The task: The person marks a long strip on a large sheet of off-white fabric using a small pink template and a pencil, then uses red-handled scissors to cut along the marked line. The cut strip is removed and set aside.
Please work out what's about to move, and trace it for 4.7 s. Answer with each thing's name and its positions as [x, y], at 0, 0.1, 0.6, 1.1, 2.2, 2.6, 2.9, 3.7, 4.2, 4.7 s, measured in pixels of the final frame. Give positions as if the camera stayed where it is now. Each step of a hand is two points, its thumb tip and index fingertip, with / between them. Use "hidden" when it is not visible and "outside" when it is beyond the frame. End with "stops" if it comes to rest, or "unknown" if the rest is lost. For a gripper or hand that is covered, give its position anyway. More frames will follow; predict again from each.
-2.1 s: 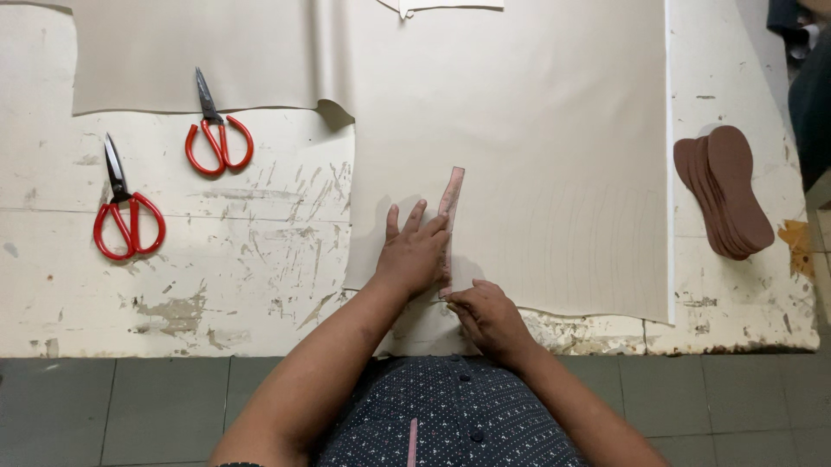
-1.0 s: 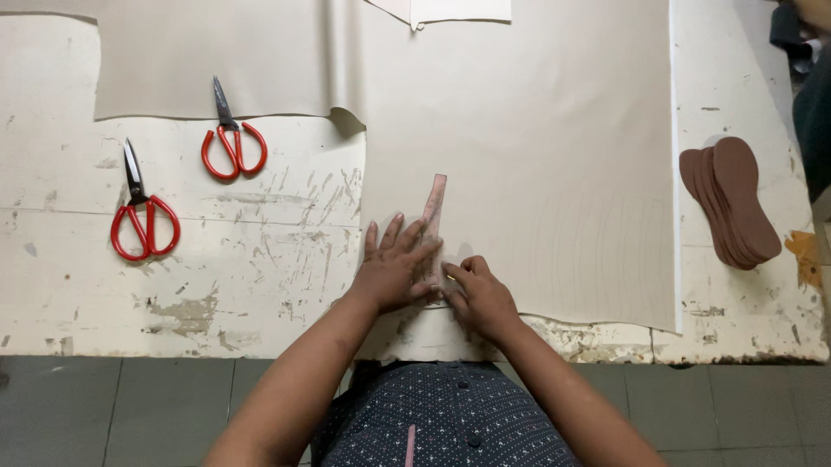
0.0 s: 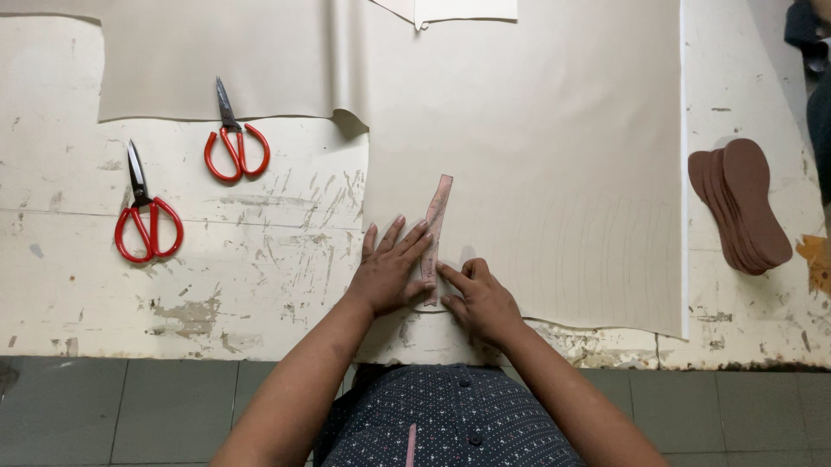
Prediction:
left hand: [435, 288]/[428, 235] [434, 289]/[428, 235] [434, 288]/[429, 235] [434, 288]/[429, 235] [447, 286]/[427, 247] [444, 299]/[445, 269] [448, 286]/[437, 247] [440, 288]/[435, 267] [424, 275]/[437, 253] [431, 286]/[435, 258]
right hand: [442, 301]/[440, 266] [443, 301]/[440, 265] [447, 300]/[444, 267] [444, 303]/[441, 268] [440, 225]/[440, 222] [421, 240]/[424, 238] [427, 217]/[429, 217] [453, 168]/[455, 168] [449, 223]/[452, 224] [453, 311]/[453, 307]

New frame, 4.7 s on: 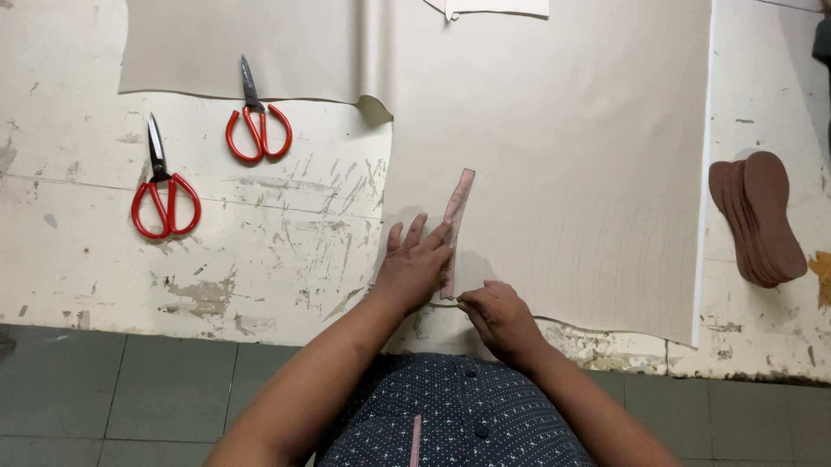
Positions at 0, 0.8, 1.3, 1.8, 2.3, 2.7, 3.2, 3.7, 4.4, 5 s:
pink strip template: [452, 230] [452, 228] [457, 238] [434, 238] stops
small pencil: [458, 301] hidden hidden hidden hidden hidden [445, 273] hidden hidden hidden
left hand: [442, 280]/[448, 253] [444, 255]/[453, 246] [430, 262]/[442, 225] [420, 287]/[427, 239] [421, 283]/[423, 242] [421, 282]/[422, 243] [422, 282]/[424, 243] [421, 281]/[423, 245] [423, 280]/[424, 242] [423, 283]/[427, 254]
right hand: [463, 307]/[464, 303] [450, 279]/[451, 276] [466, 269]/[475, 254] [438, 283]/[440, 253] [435, 283]/[440, 262] [436, 286]/[437, 262] [448, 282]/[444, 264] [447, 282]/[440, 262] [431, 289]/[439, 261] [437, 289]/[442, 263]

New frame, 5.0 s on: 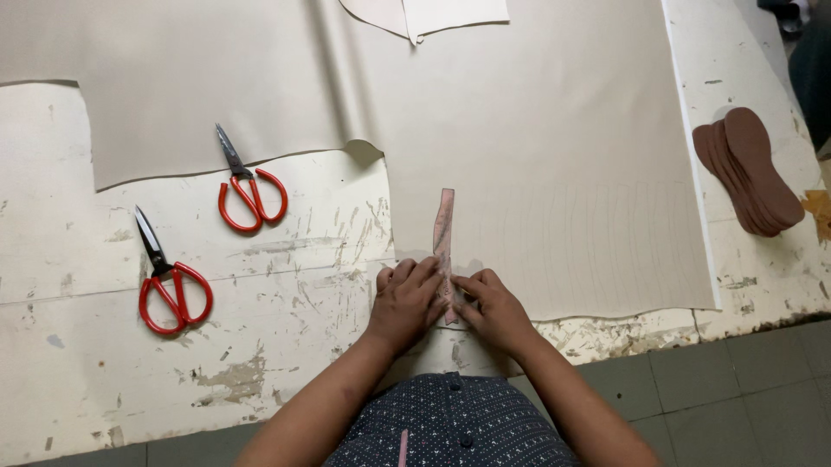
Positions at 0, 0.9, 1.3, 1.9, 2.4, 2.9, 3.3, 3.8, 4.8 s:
small pencil: hidden hidden hidden hidden hidden hidden [465, 323] [457, 328] [462, 283]
left hand: [443, 304]/[440, 275] [443, 299]/[439, 284] [447, 309]/[442, 267] [442, 305]/[444, 280] [447, 294]/[445, 279] [445, 296]/[441, 277] [447, 301]/[441, 259] [446, 296]/[446, 256] [431, 306]/[421, 253]
right hand: [457, 307]/[456, 279] [467, 273]/[461, 262] [440, 257]/[442, 260] [443, 204]/[445, 202] [452, 182]/[454, 180] [458, 229]/[461, 227] [471, 331]/[471, 323] [462, 336]/[464, 329] [458, 290]/[459, 274]

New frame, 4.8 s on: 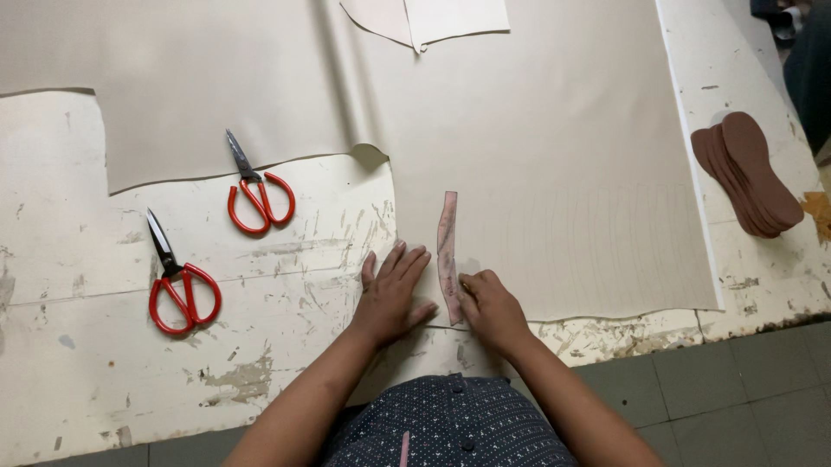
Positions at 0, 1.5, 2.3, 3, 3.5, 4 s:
pink strip template: [447, 257] [423, 254] stops
small pencil: [466, 287] [451, 297] hidden hidden hidden hidden
left hand: [435, 309]/[425, 257] [425, 306]/[417, 259] [426, 305]/[417, 260] [439, 310]/[422, 262] [429, 313]/[432, 271] [429, 306]/[431, 276]
right hand: [462, 293]/[463, 278] [456, 306]/[449, 288] [445, 313]/[434, 289] [428, 246]/[430, 245] [417, 244]/[421, 246] [428, 182]/[427, 180]

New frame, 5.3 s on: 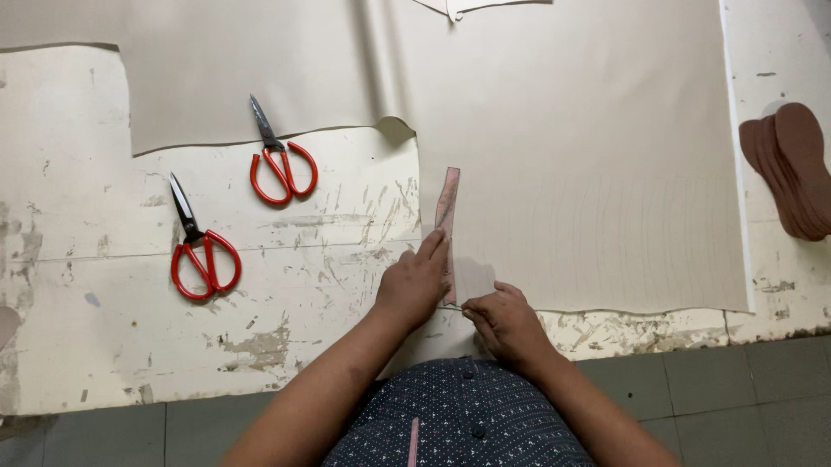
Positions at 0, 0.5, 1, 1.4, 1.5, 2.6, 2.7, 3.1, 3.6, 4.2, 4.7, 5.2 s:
pink strip template: [444, 231] [445, 228] [443, 228] [434, 221] [431, 222] [411, 241] [412, 242] [410, 241] [438, 243] [461, 254] [459, 254] [488, 246]
small pencil: [458, 307] [449, 307] [490, 287] [520, 273] hidden hidden hidden hidden hidden hidden hidden hidden
left hand: [444, 290]/[441, 240] [444, 286]/[444, 245] [420, 245]/[438, 238] [444, 279]/[429, 234] [442, 280]/[427, 231] [429, 286]/[389, 257] [430, 286]/[389, 257] [421, 291]/[389, 262] [410, 299]/[401, 266] [414, 301]/[412, 267] [416, 292]/[403, 260] [422, 285]/[387, 255]
right hand: [468, 314]/[468, 308] [458, 314]/[453, 309] [439, 252]/[437, 244] [523, 273]/[514, 266] [558, 288]/[551, 273] [612, 217]/[619, 195] [606, 217]/[613, 195] [579, 218]/[583, 195] [544, 220]/[544, 196] [503, 218]/[499, 193] [467, 251]/[457, 220] [520, 269]/[523, 256]

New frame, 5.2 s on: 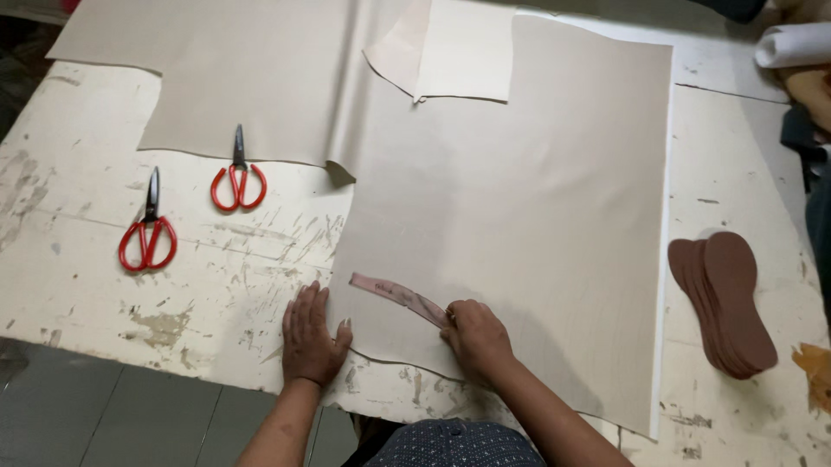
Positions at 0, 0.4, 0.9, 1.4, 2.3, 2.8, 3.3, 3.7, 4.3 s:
pink strip template: [408, 298] [511, 308] [630, 333] [643, 334] [610, 377] [563, 298] [481, 211] stops
large off-white fabric sheet: [499, 197] [499, 197] [499, 197] [497, 198] [467, 223] [439, 231] stops
red-handled scissors: [151, 224] [151, 224] [151, 224] [151, 224] [151, 224] [151, 224] [161, 231] [258, 270] [591, 357]
left hand: [346, 322]/[323, 285] [338, 315]/[320, 292] [342, 317]/[326, 297] [352, 312]/[327, 296] [280, 289]/[271, 270] [196, 262]/[114, 243] [204, 257]/[163, 249] [275, 302]/[263, 304] [586, 421]/[555, 370]
right hand: [444, 333]/[451, 321] [531, 348]/[536, 354] [622, 381]/[639, 391] [634, 377]/[652, 393] [605, 439]/[615, 446] [554, 351]/[558, 357] [475, 337]/[482, 332] [468, 362]/[462, 354] [556, 360]/[545, 352]

